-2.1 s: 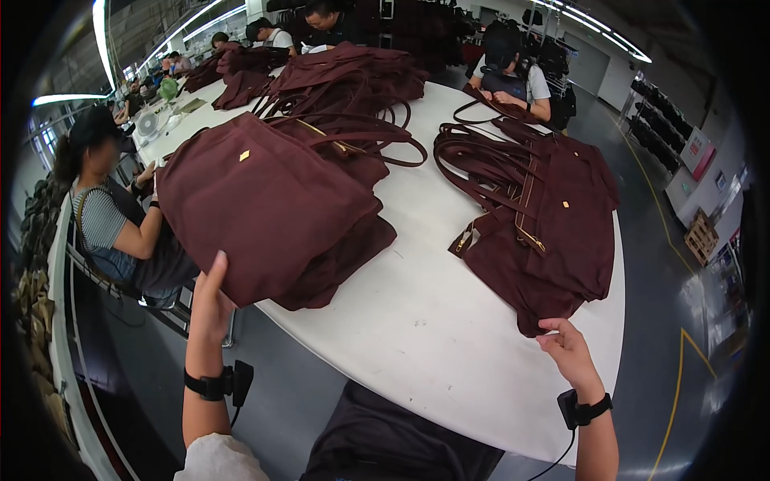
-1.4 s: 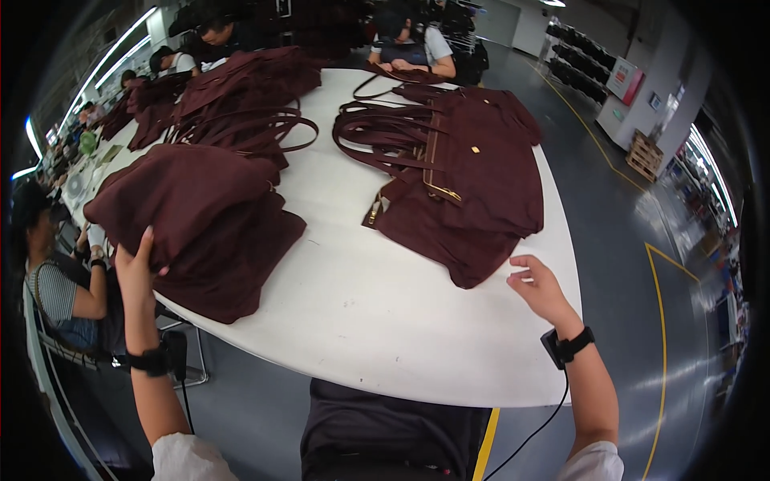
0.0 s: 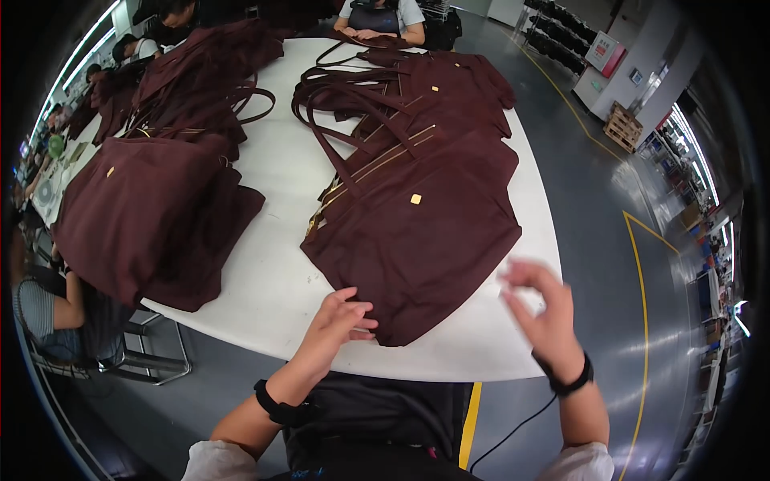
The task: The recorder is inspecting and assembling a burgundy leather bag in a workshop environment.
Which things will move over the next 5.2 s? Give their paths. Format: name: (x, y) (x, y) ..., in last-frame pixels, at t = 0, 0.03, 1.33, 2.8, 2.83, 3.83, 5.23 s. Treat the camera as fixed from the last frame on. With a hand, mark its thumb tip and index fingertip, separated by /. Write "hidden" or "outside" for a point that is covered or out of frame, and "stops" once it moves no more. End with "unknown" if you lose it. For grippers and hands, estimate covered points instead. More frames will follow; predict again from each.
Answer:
burgundy tote bag with gold zipper: (415, 240) (416, 240) (376, 277) (405, 287) (408, 285) (402, 255) (392, 292)
left hand: (354, 306)/(360, 293) (355, 306)/(357, 291) (376, 380)/(388, 341) (309, 261)/(331, 263) (313, 252)/(339, 258) (360, 334)/(356, 313) (383, 350)/(395, 337)
right hand: (505, 293)/(510, 267) (511, 274)/(518, 244) (415, 210)/(438, 173) (447, 337)/(428, 325) (447, 345)/(423, 343) (479, 343)/(481, 322) (423, 345)/(424, 352)

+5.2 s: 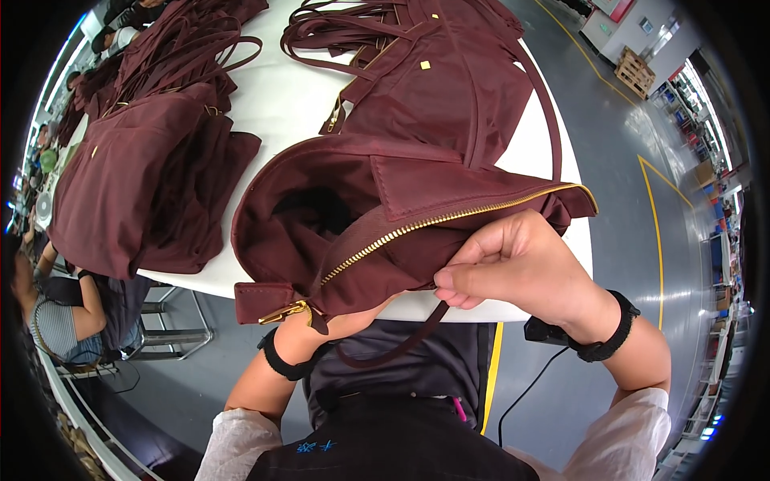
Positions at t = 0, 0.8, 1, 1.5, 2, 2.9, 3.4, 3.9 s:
burgundy tote bag with gold zipper: (403, 226) (400, 229) (399, 230) (390, 223) (391, 229) (390, 228) stops
right hand: (444, 278)/(446, 287) (440, 272)/(440, 277) (441, 272)/(441, 283) (432, 271)/(429, 272) (431, 273)/(432, 284) (432, 282)/(429, 281) (448, 281)/(449, 277) (445, 288)/(457, 277)

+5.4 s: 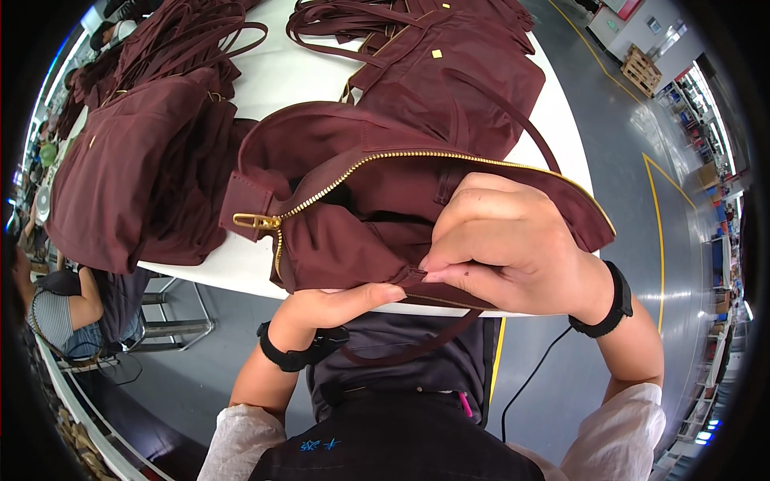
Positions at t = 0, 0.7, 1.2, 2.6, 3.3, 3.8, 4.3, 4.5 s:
burgundy tote bag with gold zipper: (409, 210) (431, 219) (450, 239) (469, 267) (469, 265) (466, 261) (452, 257) (460, 258)
left hand: (396, 304)/(395, 265) (388, 289)/(397, 226) (389, 268)/(406, 196) (406, 271)/(431, 218) (429, 274)/(436, 221) (426, 265)/(432, 212) (400, 253)/(413, 203) (401, 256)/(416, 203)
right hand: (441, 274)/(445, 266) (449, 278)/(465, 264) (457, 268)/(473, 257) (497, 290)/(484, 296) (494, 294)/(503, 304) (483, 295)/(492, 292) (489, 289)/(482, 285) (475, 285)/(473, 279)

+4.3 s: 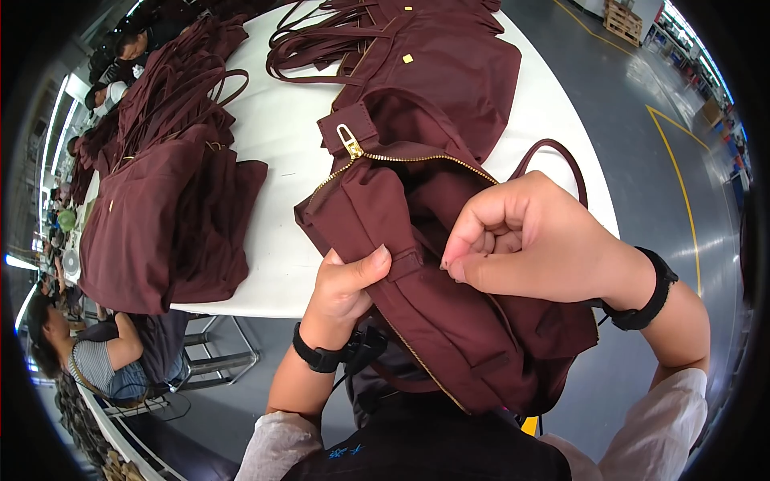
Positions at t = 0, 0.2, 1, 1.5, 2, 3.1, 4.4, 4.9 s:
left hand: (382, 256)/(392, 207) (384, 258)/(394, 207) (419, 266)/(422, 217) (414, 264)/(413, 214) (388, 258)/(394, 215) (386, 253)/(402, 211) (303, 228)/(338, 200) (348, 254)/(355, 203)
right hand: (463, 274)/(457, 271) (452, 272)/(452, 267) (470, 272)/(473, 274) (457, 269)/(480, 275) (474, 270)/(468, 273) (449, 265)/(456, 252) (528, 213)/(537, 176) (457, 283)/(434, 203)

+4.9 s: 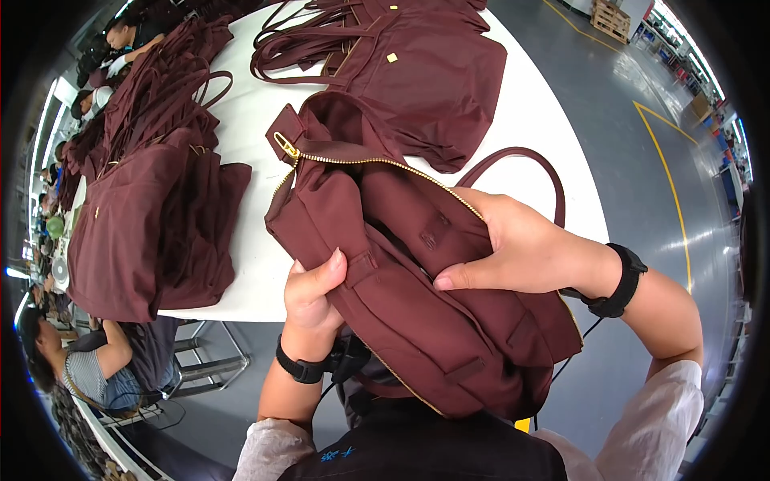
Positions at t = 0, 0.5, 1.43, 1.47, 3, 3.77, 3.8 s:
left hand: (332, 257)/(339, 204) (358, 260)/(356, 206) (414, 249)/(420, 215) unknown
right hand: (444, 284)/(419, 203) (454, 272)/(429, 246) (475, 260)/(447, 265) (476, 260)/(447, 264) (479, 261)/(451, 267) (472, 263)/(438, 252) (472, 263)/(439, 253)

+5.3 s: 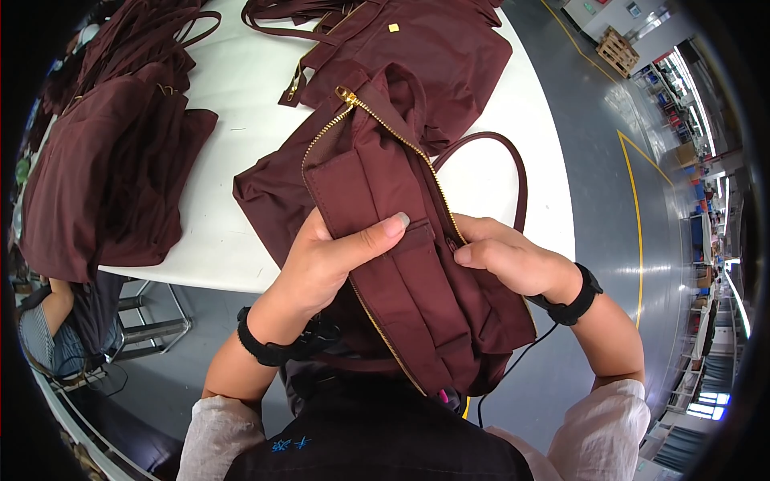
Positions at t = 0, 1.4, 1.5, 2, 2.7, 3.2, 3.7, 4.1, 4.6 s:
burgundy tote bag with gold zipper: (397, 231) (397, 231) (397, 231) (397, 230) (402, 241) (394, 268) (402, 258) (387, 266) (384, 269)
right hand: (454, 253)/(409, 230) (454, 241)/(420, 238) (452, 241)/(416, 237) (452, 238)/(419, 238) (452, 241)/(408, 234) (433, 255)/(408, 258) (460, 243)/(446, 247) (448, 270)/(437, 267) (455, 282)/(459, 267)

